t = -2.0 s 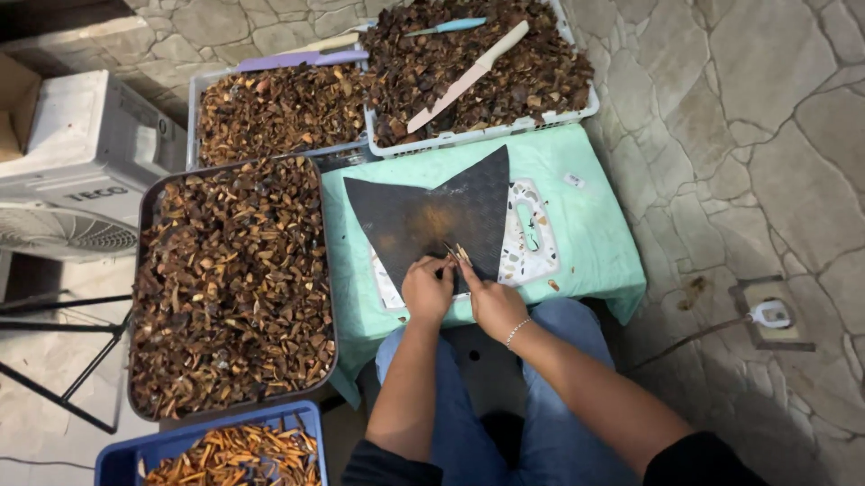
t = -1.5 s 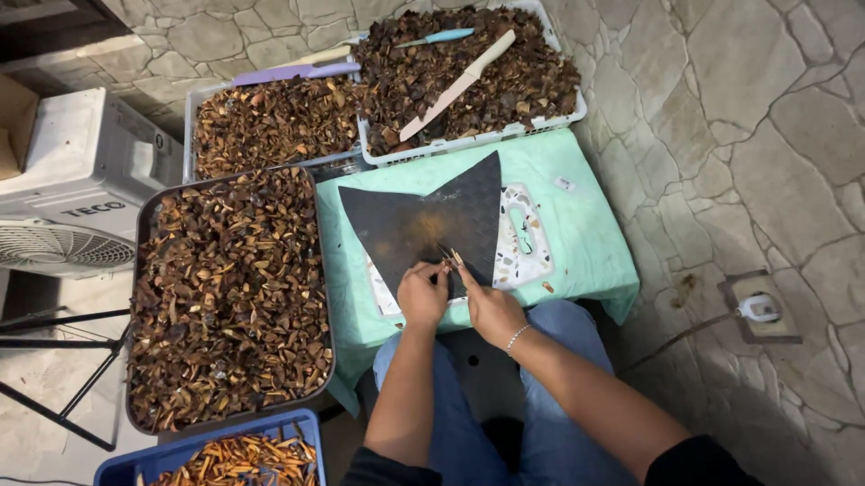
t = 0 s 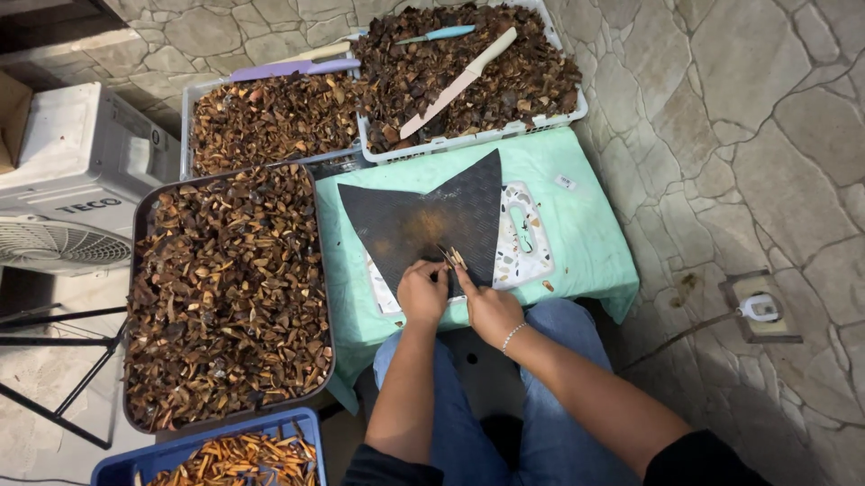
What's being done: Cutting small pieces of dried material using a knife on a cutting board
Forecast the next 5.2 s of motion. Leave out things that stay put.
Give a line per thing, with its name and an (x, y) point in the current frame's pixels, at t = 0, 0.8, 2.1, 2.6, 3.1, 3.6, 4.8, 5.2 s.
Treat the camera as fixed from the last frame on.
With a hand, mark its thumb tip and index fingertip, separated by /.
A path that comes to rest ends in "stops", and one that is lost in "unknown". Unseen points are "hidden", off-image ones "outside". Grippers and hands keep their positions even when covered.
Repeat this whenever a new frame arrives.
green-handled paring knife: (454, 265) (459, 275) (469, 275) (474, 241) stops
left hand: (444, 269)/(446, 265) (446, 271)/(446, 269) (443, 276)/(432, 254) (445, 281)/(458, 263) (448, 275)/(449, 271) stops
right hand: (472, 297)/(458, 268) (478, 306)/(462, 277) (480, 293)/(473, 270) (487, 269)/(480, 241) (489, 269)/(490, 239) stops

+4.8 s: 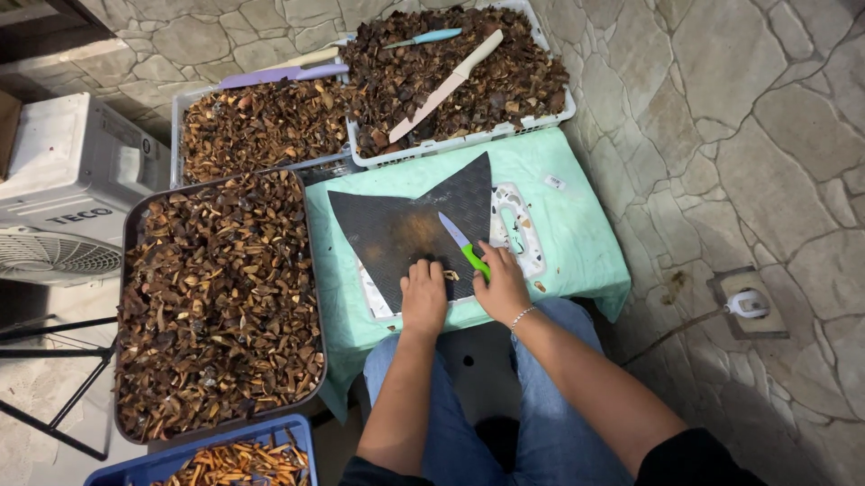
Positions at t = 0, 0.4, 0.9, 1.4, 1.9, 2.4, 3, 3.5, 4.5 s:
small bunch of tan slivers: hidden hidden (423, 295) (423, 295) (423, 295) (420, 289) (425, 284) (437, 285) (454, 282)
left hand: (438, 278)/(438, 273) (437, 279)/(440, 273) (359, 334)/(356, 331) (307, 417)/(295, 411) (382, 346)/(376, 335) (427, 290)/(422, 288) (422, 283)/(425, 280) (428, 287)/(431, 285) (454, 284)/(452, 282)

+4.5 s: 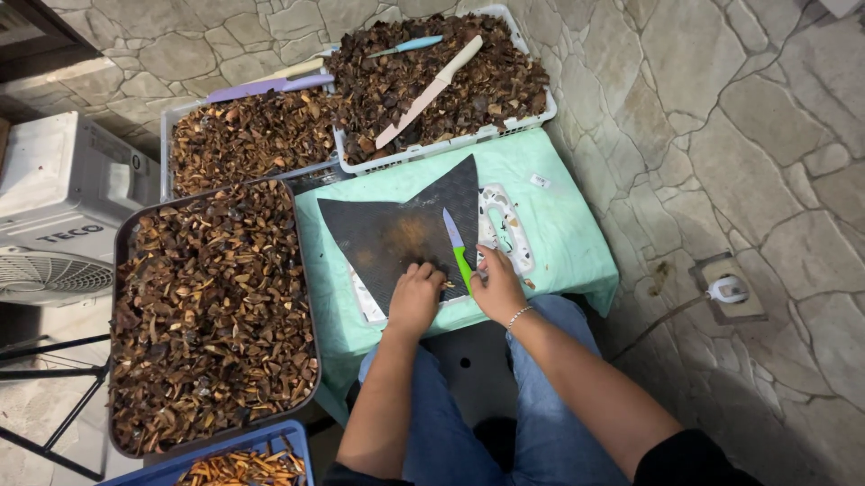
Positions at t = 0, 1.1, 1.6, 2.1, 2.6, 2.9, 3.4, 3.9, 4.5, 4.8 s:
dark reddish-brown dried chunk: hidden hidden hidden hidden hidden hidden hidden hidden (286, 289) (396, 276)
left hand: (445, 286)/(443, 284) (286, 435)/(290, 427) outside (277, 350)/(266, 343) (268, 328)/(251, 318) (266, 329)/(253, 322) (258, 335)/(258, 314) (249, 338)/(233, 301) (310, 299)/(289, 278) (408, 282)/(393, 265)
right hand: (476, 274)/(477, 246) (478, 276)/(475, 251) (475, 279)/(471, 253) (477, 279)/(476, 252) (477, 277)/(478, 250) (477, 277)/(477, 251) (479, 278)/(478, 251) (478, 278)/(477, 252) (470, 282)/(473, 254) (463, 290)/(462, 260)

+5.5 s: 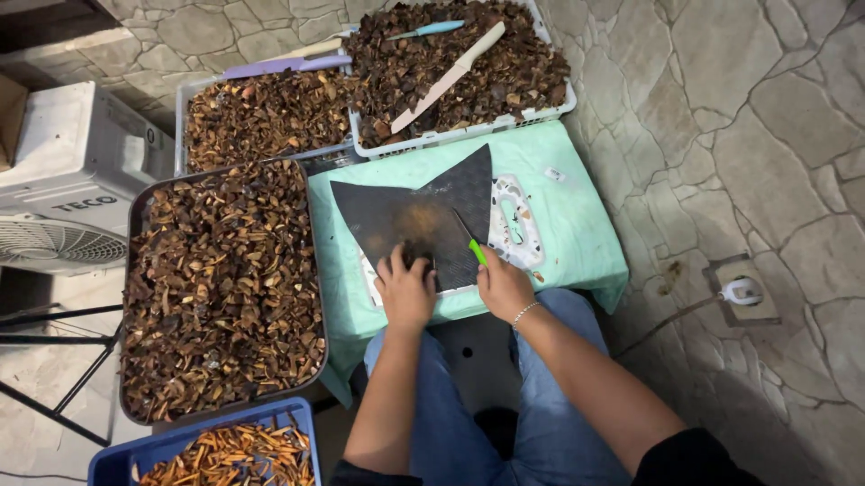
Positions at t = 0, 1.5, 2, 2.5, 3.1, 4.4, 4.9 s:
green-handled paring knife: (472, 242) (471, 245) (475, 246) (474, 246) (463, 261) stops
dark reddish-brown dried chunk: (414, 257) (399, 260) (399, 260) (411, 256) (440, 258) stops
right hand: (482, 270)/(481, 248) (479, 273)/(479, 252) (482, 270)/(483, 249) (481, 269)/(481, 250) (474, 280)/(470, 264) (477, 283)/(465, 258) (478, 287)/(465, 259)

